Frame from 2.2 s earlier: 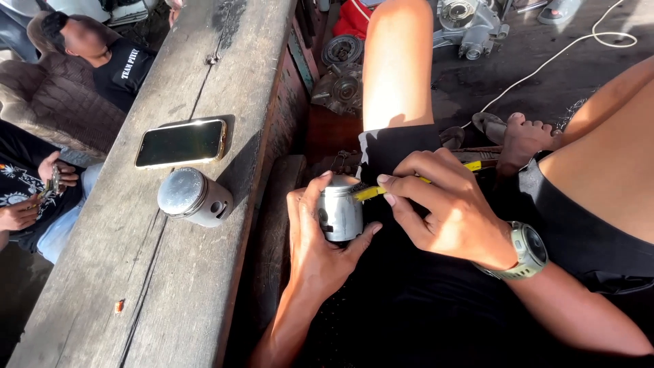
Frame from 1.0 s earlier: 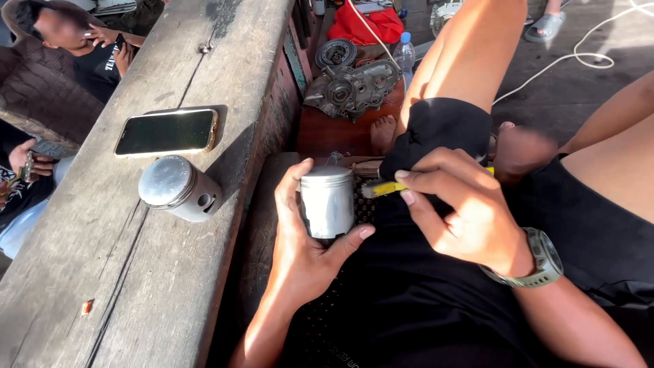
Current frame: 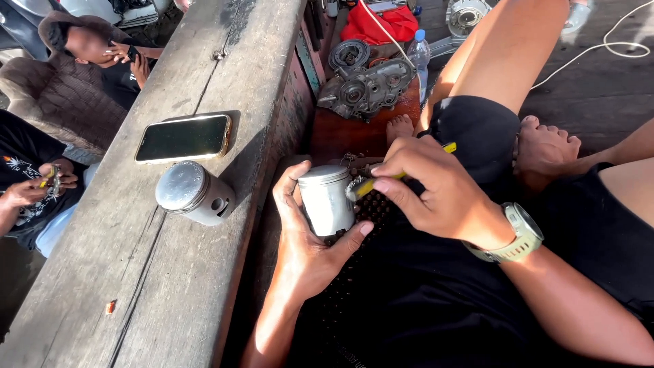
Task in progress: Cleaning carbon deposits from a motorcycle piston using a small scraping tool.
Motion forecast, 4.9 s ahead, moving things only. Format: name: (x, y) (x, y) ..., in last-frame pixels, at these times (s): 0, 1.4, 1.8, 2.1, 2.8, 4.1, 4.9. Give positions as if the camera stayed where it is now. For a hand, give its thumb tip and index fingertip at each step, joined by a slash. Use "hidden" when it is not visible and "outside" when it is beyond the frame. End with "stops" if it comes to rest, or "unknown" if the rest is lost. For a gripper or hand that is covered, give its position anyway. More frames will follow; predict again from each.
small yellow-handled brush: (402, 170) (406, 184) (398, 200) (400, 197) (400, 200) (410, 184) (400, 199)
right hand: (377, 182)/(377, 179) (371, 206)/(380, 201) (366, 221)/(372, 217) (366, 219)/(372, 212) (366, 222)/(373, 215) (374, 210)/(381, 201) (366, 223)/(373, 216)

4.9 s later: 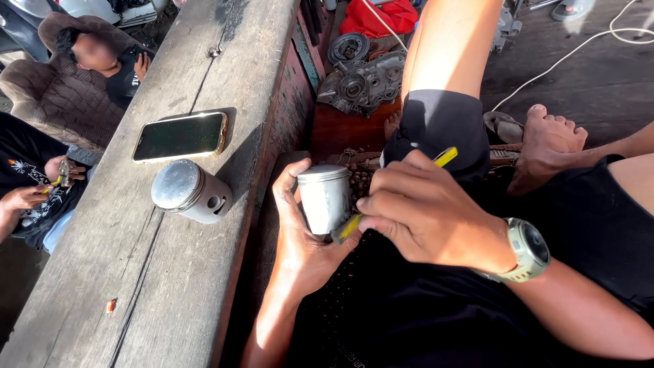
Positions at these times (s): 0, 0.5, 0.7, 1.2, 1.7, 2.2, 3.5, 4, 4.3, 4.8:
small yellow-handled brush: (394, 194) (403, 179) (400, 184) (396, 193) (410, 170) (395, 191) (390, 198) (405, 177) (404, 179) (392, 199)
left hand: (364, 225)/(307, 165) (366, 224)/(306, 166) (364, 223)/(304, 164) (368, 225)/(310, 165) (366, 223)/(313, 155) (369, 225)/(323, 161) stops
right hand: (360, 219)/(368, 211) (369, 203)/(376, 196) (365, 208)/(373, 201) (364, 218)/(366, 209) (374, 191)/(379, 187) (365, 215)/(368, 209) (358, 222)/(364, 213) (368, 198)/(375, 191) (366, 203)/(371, 195) (361, 223)/(363, 213)

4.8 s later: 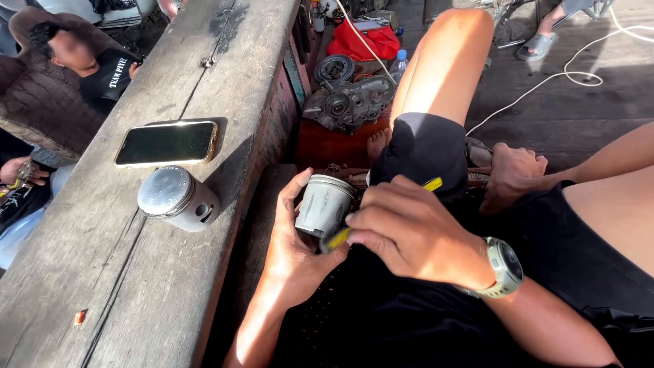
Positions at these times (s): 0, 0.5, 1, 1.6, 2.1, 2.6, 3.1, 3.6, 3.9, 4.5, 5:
silver metal piston: (325, 206) (323, 207) (320, 206) (323, 204) (322, 206) (322, 206) (321, 206) (318, 205) (317, 204) (317, 204) (306, 200)
small yellow-handled brush: (381, 213) (389, 201) (382, 208) (382, 213) (394, 197) (385, 211) (384, 217) (396, 199) (405, 192) (383, 215) (389, 195)
left hand: (348, 243)/(312, 173) (351, 236)/(311, 173) (349, 237)/(308, 172) (349, 242)/(311, 172) (351, 236)/(310, 171) (352, 239)/(308, 172) (351, 238)/(307, 171) (348, 235)/(302, 172) (349, 235)/(299, 170) (349, 239)/(303, 170) (266, 203)/(297, 166)
right hand: (351, 234)/(352, 225) (356, 220)/(361, 209) (351, 231)/(352, 216) (350, 234)/(354, 224) (360, 213)/(362, 206) (353, 232)/(354, 221) (354, 229)/(357, 219) (360, 213)/(361, 207) (383, 197)/(385, 186) (350, 239)/(359, 229) (359, 214)/(370, 212)

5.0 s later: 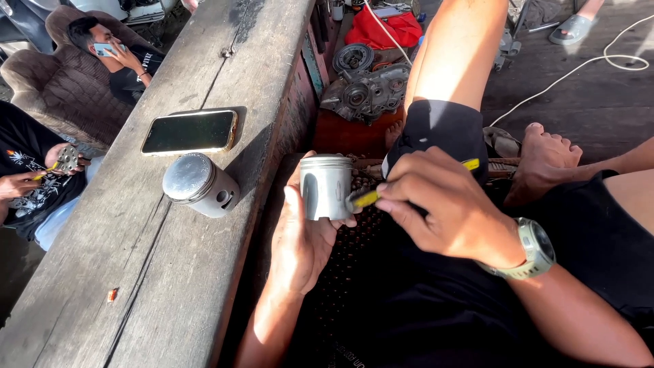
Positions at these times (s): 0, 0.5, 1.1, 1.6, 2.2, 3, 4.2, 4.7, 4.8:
small yellow-handled brush: (412, 183) (402, 190) (397, 191) (396, 198) (396, 197) (403, 182) (396, 189) (396, 180) (395, 184)
left hand: (286, 189)/(317, 154) (314, 199)/(301, 154) (319, 204)/(294, 155) stops
right hand: (380, 202)/(391, 200) (378, 214)/(386, 211) (375, 213)/(383, 213) (373, 218)/(384, 219) (372, 218)/(383, 217) (385, 201)/(390, 205) (382, 212)/(386, 214) (381, 207)/(386, 207) (378, 211)/(386, 213)

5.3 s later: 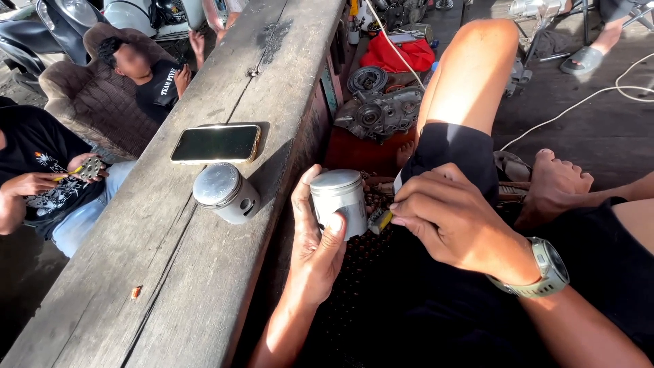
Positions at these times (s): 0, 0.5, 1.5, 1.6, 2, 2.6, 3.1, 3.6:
silver metal piston: (339, 203) (341, 206) (340, 207) (340, 210) (340, 219) (341, 214) (339, 206) (345, 208)
small yellow-handled brush: (411, 194) (407, 205) (434, 179) (434, 184) (437, 196) (439, 189) (425, 185) (415, 191)
left hand: (335, 219)/(319, 168) (347, 222)/(328, 169) (341, 220)/(338, 173) (330, 216)/(343, 175) (316, 208)/(362, 196) (308, 203)/(365, 195) (314, 200)/(357, 184) (316, 200)/(362, 186)
right hand: (396, 218)/(403, 219) (395, 227)/(397, 227) (419, 188)/(422, 180) (418, 191)/(419, 182) (418, 200)/(421, 187) (421, 192)/(424, 178) (411, 191)/(408, 180) (402, 203)/(397, 193)

